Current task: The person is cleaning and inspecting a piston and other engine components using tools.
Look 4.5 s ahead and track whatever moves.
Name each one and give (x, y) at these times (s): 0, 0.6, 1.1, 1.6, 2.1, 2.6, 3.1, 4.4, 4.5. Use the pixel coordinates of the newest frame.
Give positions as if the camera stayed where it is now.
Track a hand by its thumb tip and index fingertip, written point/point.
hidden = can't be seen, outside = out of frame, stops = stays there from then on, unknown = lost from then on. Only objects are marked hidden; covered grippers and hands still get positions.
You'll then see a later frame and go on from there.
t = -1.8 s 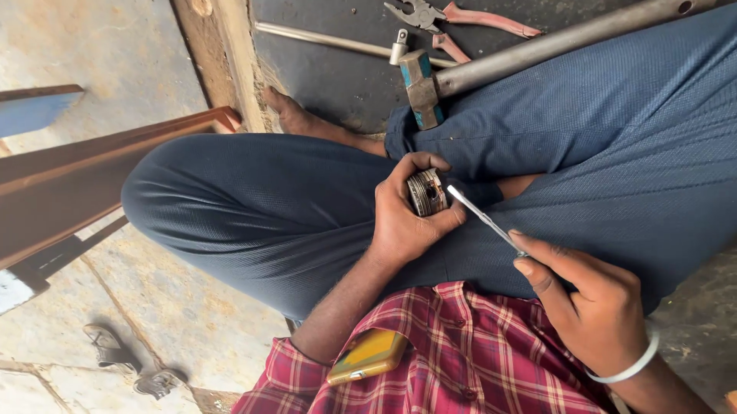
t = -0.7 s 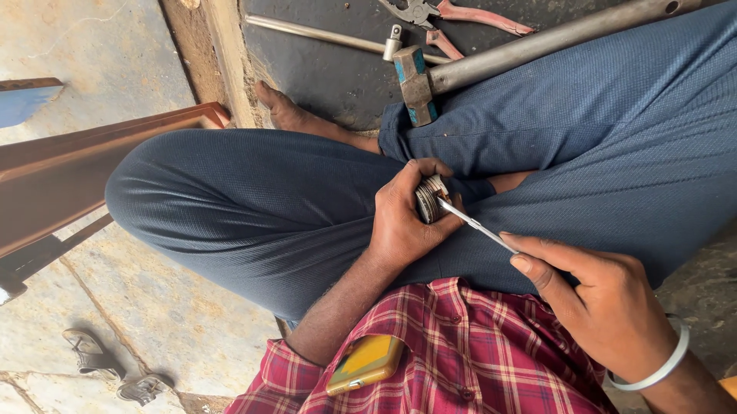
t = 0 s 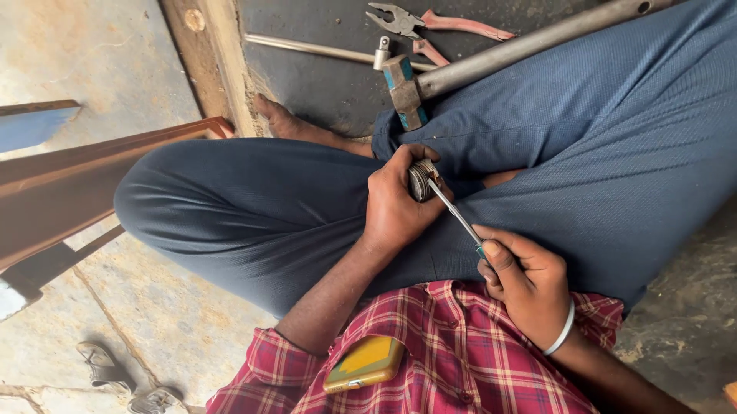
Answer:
small metal piston: (423, 181) (426, 201) (433, 209) (443, 221) (445, 215) (432, 196) outside stops
blue-handled screwdriver: (474, 239) (532, 226) (522, 246) (547, 246) (532, 266) (525, 233) outside outside outside
left hand: (447, 187)/(429, 156) (463, 215)/(444, 179) (464, 229)/(452, 191) (458, 247)/(462, 209) (460, 227)/(455, 192) (456, 217)/(445, 172) (428, 23)/outside (415, 10)/outside outside
right hand: (489, 249)/(473, 229) (544, 248)/(539, 219) (530, 267)/(524, 238) (564, 266)/(545, 232) (545, 285)/(531, 250) (541, 264)/(527, 232) outside outside outside

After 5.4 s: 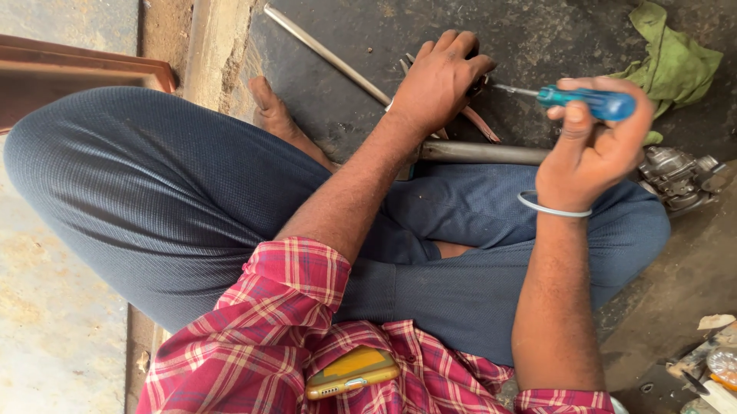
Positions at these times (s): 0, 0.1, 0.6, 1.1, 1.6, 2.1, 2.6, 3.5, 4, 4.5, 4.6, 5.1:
blue-handled screwdriver: (564, 98) (563, 96) (554, 92) (547, 90) (526, 57) (508, 43) (501, 27) (494, 27) (493, 26) (497, 27) (497, 27) (501, 20)
pink-handled pliers: (468, 116) (468, 116) (468, 116) (468, 116) (468, 116) (456, 114) (451, 109) (612, 138) (584, 133) (579, 134) stops
left hand: (470, 78)/(488, 57) (470, 77)/(488, 57) (469, 81)/(489, 51) (482, 101)/(519, 38) (511, 77)/(526, 34) (505, 60)/(518, 20) (496, 46)/outside (489, 51)/outside (492, 46)/(499, 1) (495, 47)/outside (495, 47)/outside (501, 35)/outside
right hand: (576, 101)/(596, 84) (578, 100)/(598, 80) (566, 93)/(585, 76) (557, 89)/(574, 78) (540, 74)/(570, 44) (459, 115)/(473, 103) (472, 128)/(477, 109) (602, 172)/(607, 138) (571, 168)/(573, 128) (568, 168)/(566, 133) stops

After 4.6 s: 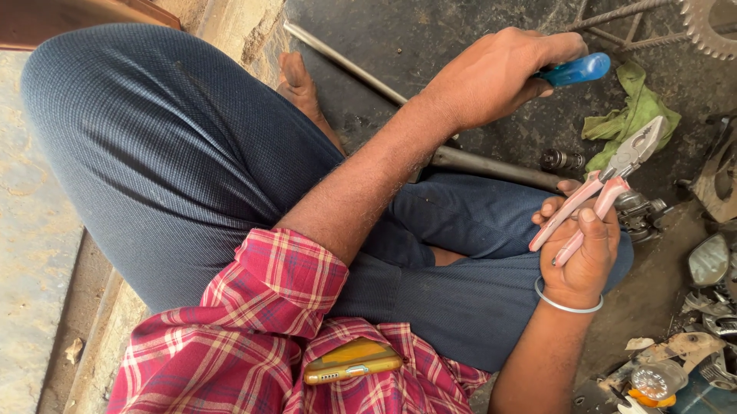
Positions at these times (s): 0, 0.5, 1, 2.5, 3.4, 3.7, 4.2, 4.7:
blue-handled screwdriver: (564, 72) (566, 68) (571, 70) (575, 50) (580, 45) (588, 39) stops
pink-handled pliers: (606, 185) (603, 183) (600, 179) (507, 123) (508, 128) (514, 122) (513, 124) (511, 128)
left hand: (554, 90)/(582, 51) (559, 80)/(588, 41) (557, 87)/(588, 43) (568, 69)/(591, 23) (565, 61)/(605, 11) (566, 50)/outside (559, 48)/outside (553, 53)/outside
right hand: (587, 212)/(584, 184) (588, 211)/(583, 182) (577, 203)/(582, 174) (510, 91)/(510, 111) stops

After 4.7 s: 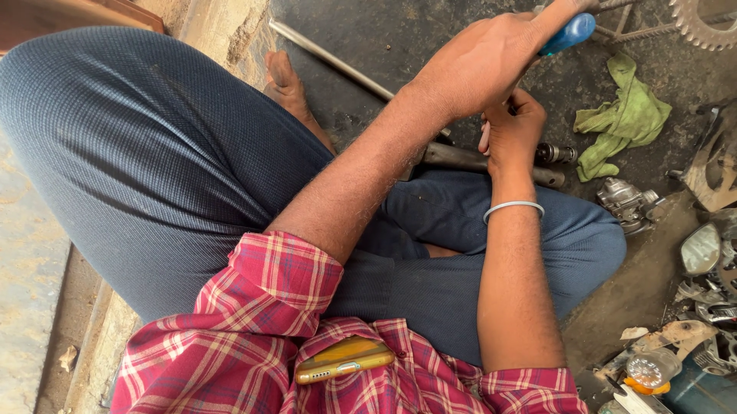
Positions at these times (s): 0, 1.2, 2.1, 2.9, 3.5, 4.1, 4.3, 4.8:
blue-handled screwdriver: (560, 37) (570, 63) (482, 8) (564, 18) (553, 28) (566, 36) (560, 42) (556, 43)
pink-handled pliers: (491, 124) (702, 117) (540, 101) (529, 112) (531, 102) stops
left hand: (528, 49)/outside (535, 70)/(576, 35) (471, 28)/(463, 2) (575, 44)/outside (563, 53)/outside (546, 51)/outside (544, 57)/outside (539, 54)/outside
right hand: (486, 90)/(488, 104) (651, 160)/(659, 145) (516, 128)/(521, 126) (510, 129)/(514, 127) stops

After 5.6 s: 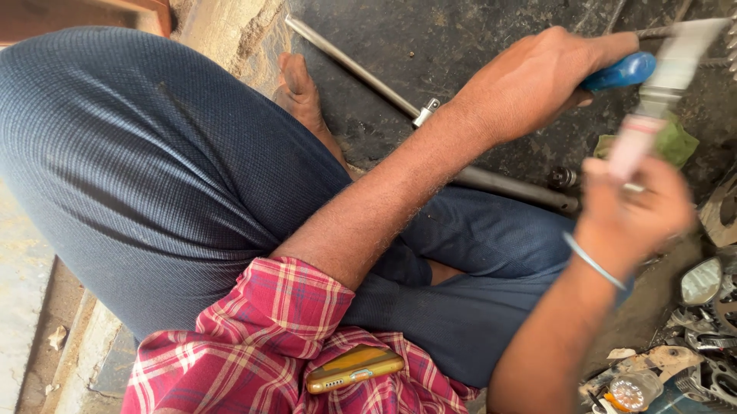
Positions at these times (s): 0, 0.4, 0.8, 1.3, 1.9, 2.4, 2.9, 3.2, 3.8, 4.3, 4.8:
blue-handled screwdriver: (608, 76) (598, 85) (608, 76) (627, 83) (619, 92) (621, 94) (619, 96) (620, 109) (620, 100) (621, 97) (624, 93)
pink-handled pliers: (645, 122) (663, 152) (682, 185) (592, 149) (587, 146) (589, 146) (588, 144) (589, 143) (593, 144) (592, 145) (571, 139)
left hand: (591, 92)/(642, 34) (582, 96)/(624, 49) (592, 97)/(640, 34) (605, 100)/(665, 44) (595, 99)/(654, 54) (598, 107)/(658, 59) (596, 105)/(657, 59) (596, 106)/(652, 72) (596, 106)/(662, 64) stops

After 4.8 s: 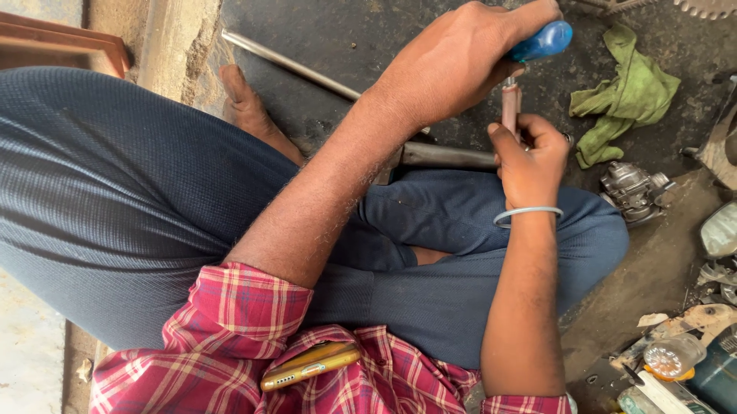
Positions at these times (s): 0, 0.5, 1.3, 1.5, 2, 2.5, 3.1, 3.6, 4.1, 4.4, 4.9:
small metal piston: hidden hidden hidden hidden hidden hidden hidden hidden (459, 85) (443, 101) (447, 94)
blue-handled screwdriver: (531, 45) (534, 46) (533, 46) (533, 48) (537, 75) (537, 74) (513, 86) (523, 38) (499, 19) (484, 6) (480, 6)
pink-handled pliers: (510, 101) (497, 102) (486, 106) (486, 106) (482, 117) (503, 106) (573, 139) (574, 125) (494, 134) (482, 128) (483, 151)
left hand: (515, 66)/(552, 9) (519, 68)/(552, 12) (522, 66)/(554, 13) (523, 67)/(557, 14) (522, 79)/(558, 41) (524, 80)/(555, 45) (503, 89)/(537, 61) (520, 70)/(541, 8) unknown
right hand: (493, 126)/(499, 128) (479, 124)/(486, 121) (471, 125)/(479, 121) (471, 123)/(479, 119) (468, 123)/(476, 121) (489, 127)/(498, 124) (550, 185)/(570, 190) (540, 153)/(537, 158) (480, 173)/(492, 169) (471, 169)/(484, 164) (477, 193)/(490, 184)

